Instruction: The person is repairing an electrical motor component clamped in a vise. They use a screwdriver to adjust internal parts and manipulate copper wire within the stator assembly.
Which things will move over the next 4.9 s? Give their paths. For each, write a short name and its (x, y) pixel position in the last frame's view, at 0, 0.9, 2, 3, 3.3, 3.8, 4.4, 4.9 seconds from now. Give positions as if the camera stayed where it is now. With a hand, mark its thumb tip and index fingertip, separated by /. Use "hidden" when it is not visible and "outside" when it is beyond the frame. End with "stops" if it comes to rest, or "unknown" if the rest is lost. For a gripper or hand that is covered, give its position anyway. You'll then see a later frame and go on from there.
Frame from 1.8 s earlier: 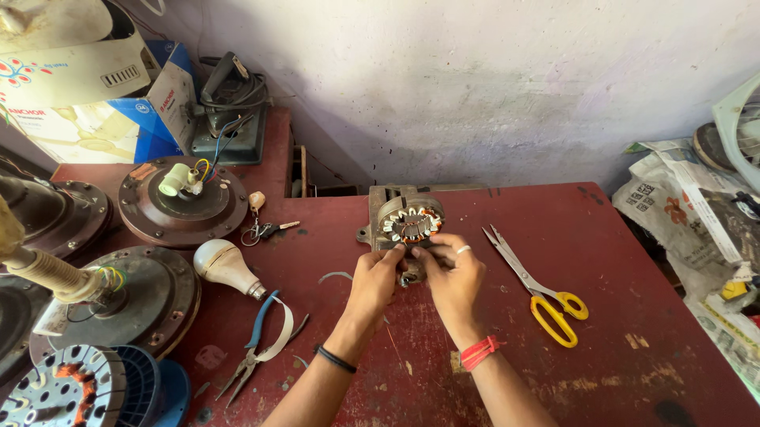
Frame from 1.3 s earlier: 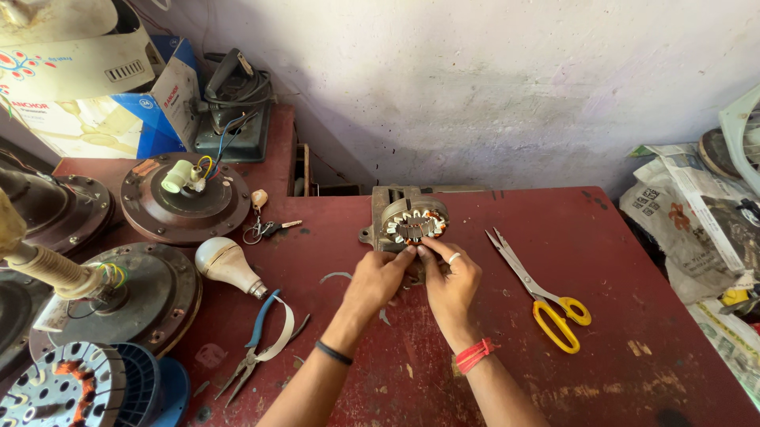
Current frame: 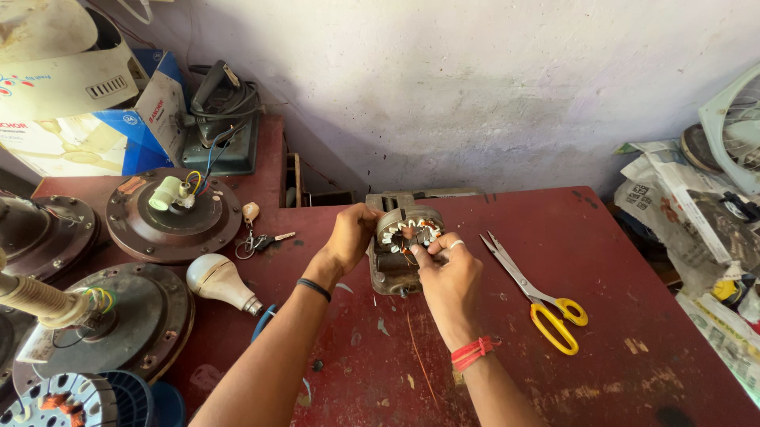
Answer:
thin copper wire strand: (412, 332) (405, 263) (400, 287) (411, 314) stops
left hand: (370, 211)/(392, 220) (374, 249)/(398, 226) (411, 260)/(403, 231) (410, 256)/(402, 232) (411, 257)/(403, 234) (406, 255)/(401, 237) (411, 257)/(407, 233) (410, 256)/(409, 235)
right hand: (416, 246)/(428, 251) (404, 266)/(407, 259) (402, 296)/(404, 287) (425, 259)/(445, 232) (416, 248)/(424, 225) stops

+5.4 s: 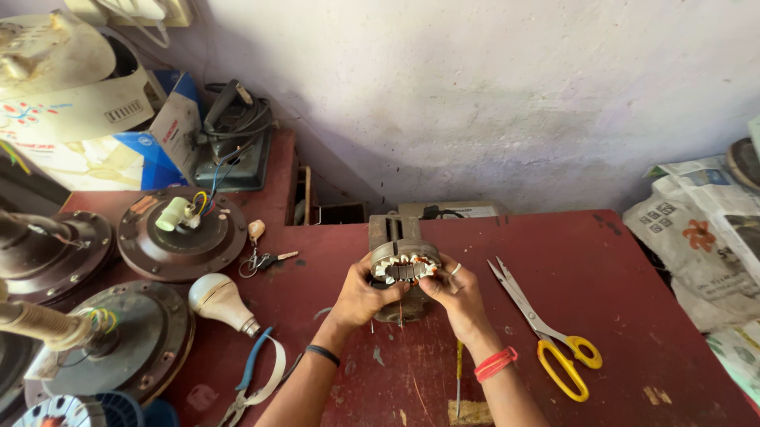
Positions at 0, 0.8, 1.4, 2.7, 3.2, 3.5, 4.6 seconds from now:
thin copper wire strand: (406, 350) (406, 350) (406, 350) (406, 350) (406, 350) (406, 350) (393, 357)
left hand: (408, 289)/(408, 267) (405, 276)/(403, 262) (407, 284)/(402, 265) (412, 323)/(360, 283) (422, 425)/(422, 406) (422, 388)/(431, 379) (390, 296)/(407, 320)
right hand: (422, 282)/(424, 256) (416, 270)/(415, 247) (419, 281)/(421, 256) (417, 283)/(422, 257) (420, 284)/(428, 254) (442, 298)/(452, 272) (410, 291)/(414, 282)

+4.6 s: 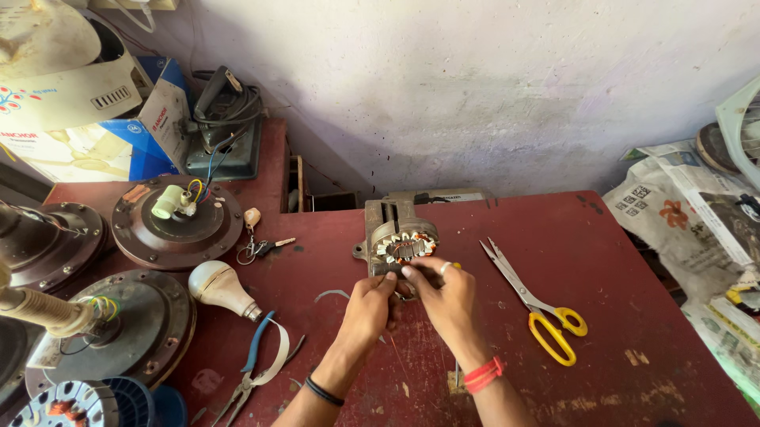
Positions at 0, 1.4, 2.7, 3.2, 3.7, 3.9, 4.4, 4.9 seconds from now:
thin copper wire strand: (392, 332) (405, 263) (413, 264) (421, 331) (409, 313) (411, 322) (419, 340) (419, 340)
left hand: (389, 272)/(405, 295) (371, 227)/(402, 231) (410, 262)/(396, 239) (412, 265)/(399, 238) (412, 267)/(404, 234) (414, 267)/(404, 236) (411, 263)/(399, 229) (407, 261)/(398, 230)
right hand: (409, 268)/(413, 259) (401, 267)/(404, 275) (414, 265)/(412, 269) (416, 269)/(415, 273) (409, 322)/(407, 322) (410, 334)/(408, 334) (434, 272)/(452, 252) (419, 258)/(427, 243)

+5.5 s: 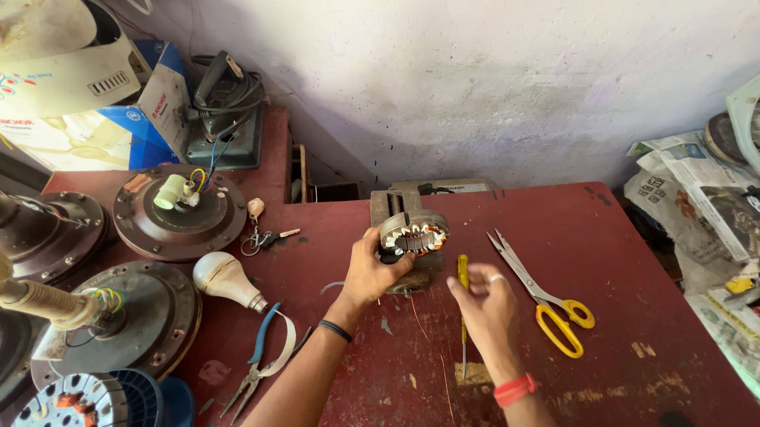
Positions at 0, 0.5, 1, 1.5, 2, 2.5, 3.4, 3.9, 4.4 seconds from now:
yellow-handled screwdriver: (463, 311) (469, 287) (468, 249) (424, 240) (423, 273) (449, 301) (492, 268) (443, 163) (405, 152)
right hand: (450, 282)/(469, 269) (470, 297)/(468, 294) (460, 245)/(460, 241) (441, 242)/(444, 230) (446, 263)/(449, 259) (451, 293)/(455, 290) (506, 275)/(515, 266) (449, 172)/(447, 176) (416, 169)/(416, 171)

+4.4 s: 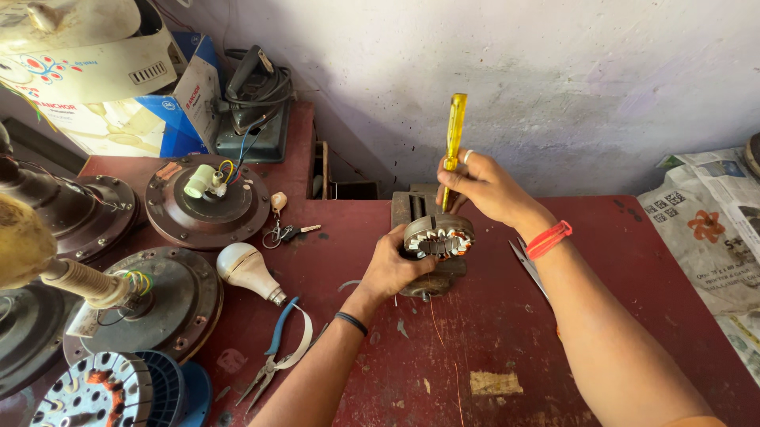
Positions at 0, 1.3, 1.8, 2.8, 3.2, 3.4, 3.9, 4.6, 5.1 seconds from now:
yellow-handled screwdriver: (451, 161) (429, 161) (488, 175) (461, 157) (490, 198) (537, 218) (499, 314) hidden hidden
right hand: (443, 174)/(442, 176) (422, 181)/(422, 183) (478, 185)/(475, 191) (452, 176)/(452, 180) (485, 200)/(477, 206) (523, 217)/(519, 224) (476, 306)/(492, 296) (445, 258)/(459, 237) (443, 258)/(452, 240)

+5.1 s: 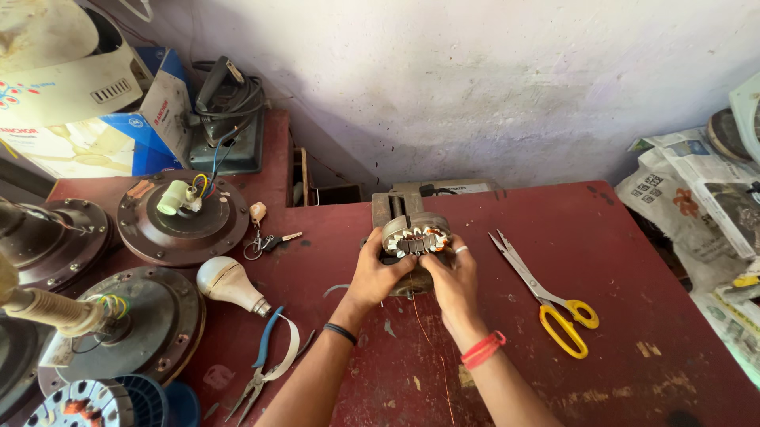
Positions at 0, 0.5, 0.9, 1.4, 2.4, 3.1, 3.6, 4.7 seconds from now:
thin copper wire strand: (425, 334) (425, 334) (427, 335) (429, 340) (403, 339) (408, 333) (412, 330) (412, 337)
left hand: (414, 260)/(408, 236) (403, 331)/(402, 322) outside (425, 406)/(425, 414) (363, 287)/(376, 280) (389, 204)/(407, 228) stops
right hand: (424, 254)/(432, 235) (443, 312)/(442, 301) (414, 297)/(408, 280) (413, 294)/(409, 280) (428, 262)/(426, 266) (423, 253)/(423, 270) (425, 259)/(425, 262) (403, 281)/(419, 277)

